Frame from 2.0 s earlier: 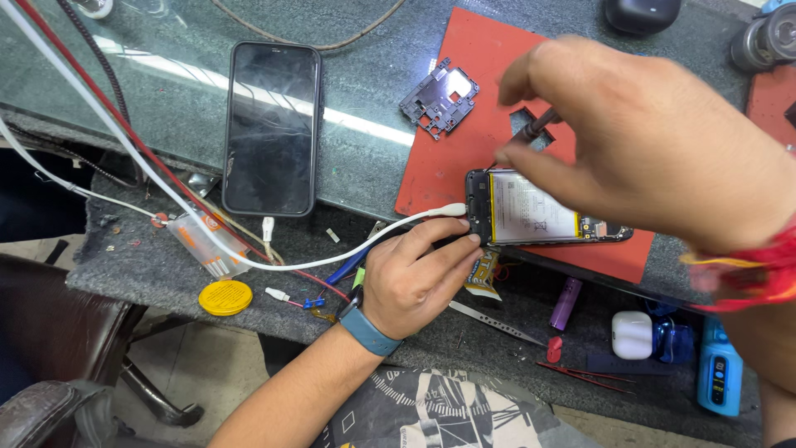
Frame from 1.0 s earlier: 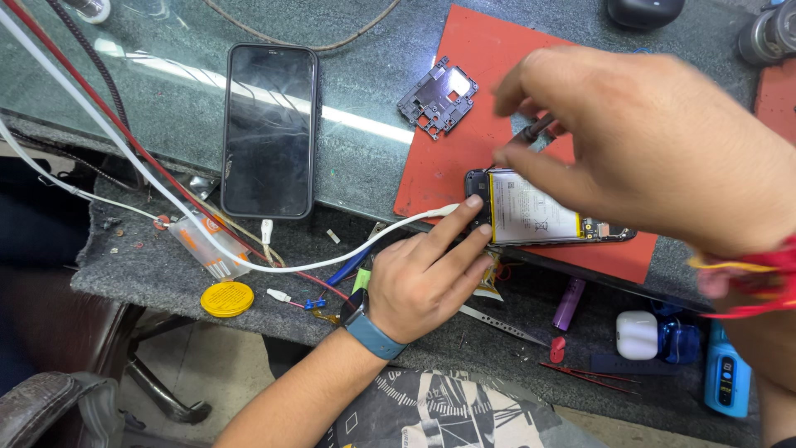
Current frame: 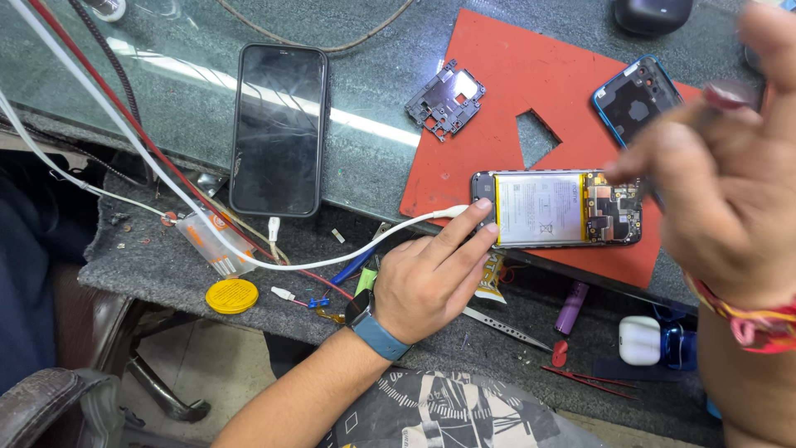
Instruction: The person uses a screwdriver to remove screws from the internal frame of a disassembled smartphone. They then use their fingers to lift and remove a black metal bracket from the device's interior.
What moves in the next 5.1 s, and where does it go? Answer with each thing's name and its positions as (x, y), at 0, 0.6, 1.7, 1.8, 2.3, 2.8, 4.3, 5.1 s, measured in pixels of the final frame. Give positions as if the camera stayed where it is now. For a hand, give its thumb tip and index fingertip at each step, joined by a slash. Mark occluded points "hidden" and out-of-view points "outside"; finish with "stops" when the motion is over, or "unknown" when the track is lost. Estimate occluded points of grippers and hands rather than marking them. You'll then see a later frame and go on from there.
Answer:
silver precision screwdriver with pink cap: (721, 109) (717, 262) (680, 308) (679, 308) (679, 312) (733, 307) (711, 230) (717, 238)
black motherboard cover bracket: (445, 101) (445, 101) (465, 93) (464, 96) (580, 238) (530, 322) (493, 316) (630, 242)
left hand: (480, 260)/(494, 226) (472, 261)/(498, 235) (462, 137)/(447, 79) (462, 132)/(451, 89) (531, 230)/(572, 234) (512, 322)/(524, 309) (483, 309)/(473, 286) (635, 245)/(653, 208)
right hand: (666, 134)/(730, 38) (678, 258)/(689, 218) (636, 292)/(629, 266) (636, 295)/(628, 267) (631, 301)/(627, 276) (723, 268)/(673, 263) (743, 231)/(734, 229) (769, 243)/(737, 241)

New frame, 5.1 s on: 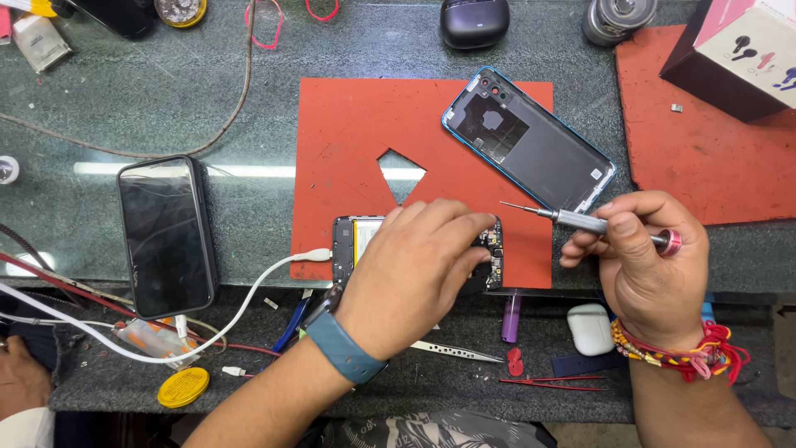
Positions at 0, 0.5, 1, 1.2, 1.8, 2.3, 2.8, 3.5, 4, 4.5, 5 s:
silver precision screwdriver with pink cap: (587, 223) (580, 228) (573, 231) (572, 231) (588, 223) (590, 223) (583, 226) (584, 231) (594, 226) (585, 233) (578, 235)
black motherboard cover bracket: (466, 261) (459, 263) (459, 268) (472, 263) (482, 240) (487, 247) stops
left hand: (480, 259)/(486, 221) (467, 310)/(465, 218) (457, 314)/(464, 231) (470, 307)/(481, 233) (486, 282)/(491, 213) (494, 288)/(489, 209) (483, 300)/(487, 233) (484, 300)/(487, 233) (486, 297)/(485, 234) (484, 292)/(486, 232) (471, 297)/(484, 234)
right hand: (628, 217)/(609, 219) (610, 221)/(597, 219) (601, 227)/(589, 222) (599, 227)/(587, 223) (634, 232)/(601, 224) (633, 230)/(600, 222) (621, 232)/(598, 224) (588, 247)/(596, 227) (637, 232)/(606, 220) (608, 238)/(592, 228) (594, 239)/(583, 235)

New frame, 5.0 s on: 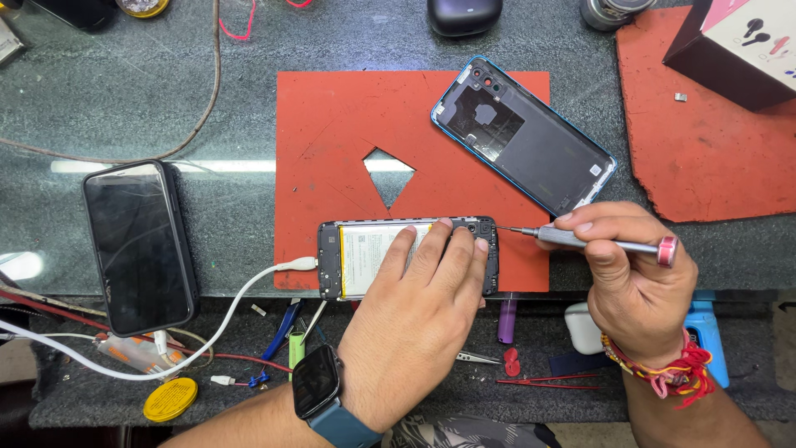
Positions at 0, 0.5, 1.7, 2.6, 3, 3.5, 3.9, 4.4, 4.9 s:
silver precision screwdriver with pink cap: (577, 239) (571, 245) (560, 282) (517, 305) (484, 325) (491, 325) (531, 304) (538, 347) (521, 383)
opened smartphone with exposed battery: (408, 258) (407, 257) (405, 250) (404, 250) (401, 250) (408, 250) (411, 263) (431, 355) (417, 386)
black motherboard cover bracket: (480, 256) (476, 253) (466, 249) (462, 248) (461, 243) (466, 244) (460, 253) (458, 348) (432, 383)
left hand: (463, 306)/(477, 239) (466, 307)/(479, 239) (444, 297)/(464, 247) (436, 302)/(447, 269) (440, 300)/(450, 258) (424, 288)/(463, 252) (429, 316)/(464, 273) (452, 423)/(430, 362) (428, 418)/(421, 369)
right hand: (595, 245)/(582, 239) (581, 251)/(583, 243) (520, 290)/(565, 271) (487, 307)/(495, 281) (479, 306)/(473, 279) (483, 307)/(479, 277) (498, 296)/(503, 264) (483, 359)/(472, 345) (471, 393)/(449, 372)

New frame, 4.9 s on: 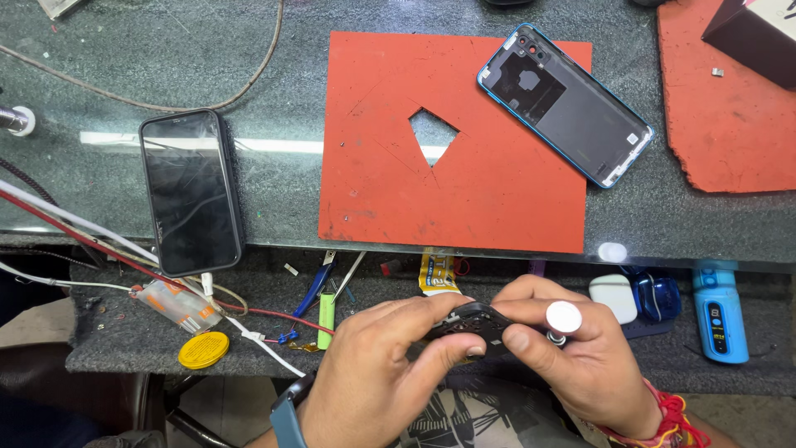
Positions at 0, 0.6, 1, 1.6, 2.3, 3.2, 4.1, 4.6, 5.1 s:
silver precision screwdriver with pink cap: (560, 327) (556, 318) (554, 319) (665, 259) (618, 220) (378, 108) (643, 172) (665, 173) (640, 213)
opened smartphone with exposed battery: (460, 326) (465, 332) (461, 333) (430, 216) (457, 217) (436, 227) (457, 221) (457, 221) (453, 212)
black motherboard cover bracket: (475, 324) (476, 330) (472, 330) (462, 206) (515, 195) hidden (508, 195) (508, 195) (517, 189)
left hand: (477, 349)/(468, 307) (483, 353)/(472, 321) (481, 355)/(459, 311) (466, 204)/(446, 182) (501, 198)/(503, 184) (495, 252)/(493, 205) (355, 142)/(348, 139) (397, 146)/(396, 138) (514, 203)/(512, 171)
right hand: (510, 336)/(488, 319) (504, 338)/(490, 326) (498, 335)/(490, 332) (702, 203)/(642, 257) (689, 171)/(626, 196) (371, 128)/(366, 102) (668, 167)/(659, 166) (685, 169)/(677, 160) (642, 218)/(654, 197)

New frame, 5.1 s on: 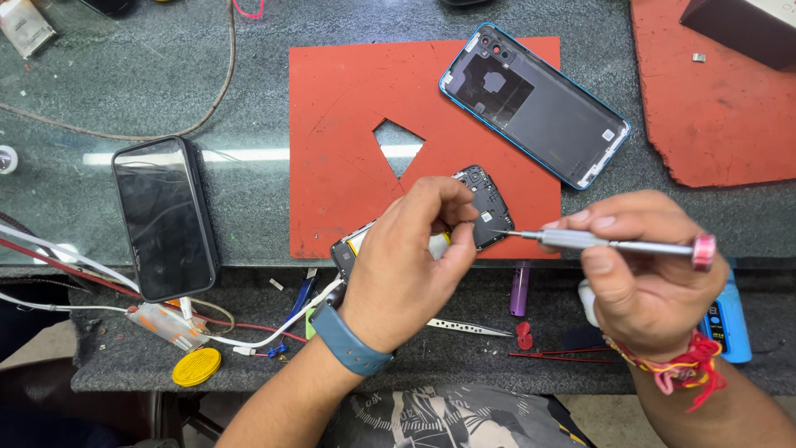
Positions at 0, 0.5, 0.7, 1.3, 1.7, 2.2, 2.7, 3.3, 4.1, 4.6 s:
silver precision screwdriver with pink cap: (591, 241) (557, 254) (560, 248) (565, 243) (563, 242) (559, 240) (573, 230) (516, 222) (673, 262) (596, 308)
white earbuds case: (588, 301) (588, 301) (588, 301) (588, 301) (588, 301) (588, 301) (588, 301) (588, 301) (588, 301) (591, 284)
left hand: (467, 230)/(461, 199) (470, 231)/(475, 204) (469, 229)/(472, 205) (468, 231)/(472, 207) (467, 230)/(469, 207) (471, 232)/(473, 203) (481, 255)/(477, 200) (472, 260)/(460, 231) (461, 255)/(486, 209) (446, 255)/(480, 207)
right hand: (592, 247)/(604, 224) (546, 259)/(566, 236) (555, 252)/(568, 232) (562, 243)/(578, 223) (560, 239)/(578, 221) (557, 240)/(571, 224) (568, 229)/(580, 216) (504, 221)/(502, 206) (623, 247)/(631, 233) (587, 322)/(580, 298)

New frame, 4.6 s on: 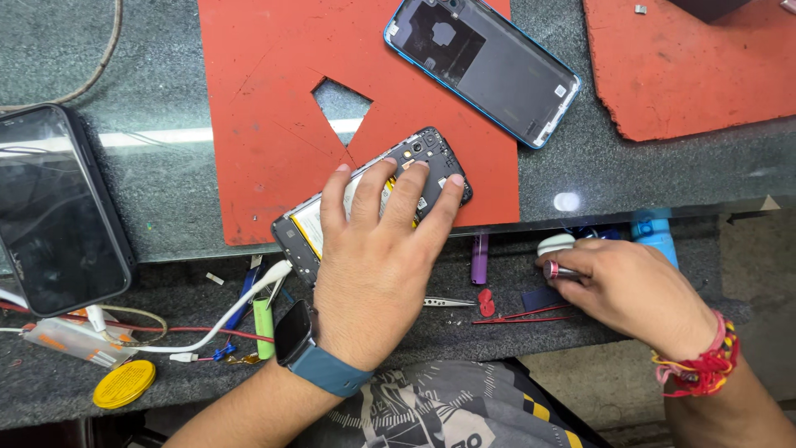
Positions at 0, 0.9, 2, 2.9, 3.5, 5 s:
silver precision screwdriver with pink cap: (562, 271) (556, 238) (488, 211) (490, 210) (475, 208) (478, 173)
white earbuds case: (556, 248) (550, 273) stops
left hand: (417, 232)/(452, 178) (439, 246)/(448, 195) (435, 254)/(443, 203) (435, 253)/(445, 201) (433, 256)/(443, 209) (427, 257)/(441, 209)
right hand: (554, 286)/(546, 263) (517, 239)/(524, 219) (474, 213)/(458, 187) (477, 206)/(461, 179) (464, 215)/(456, 186) (460, 180)/(461, 162)

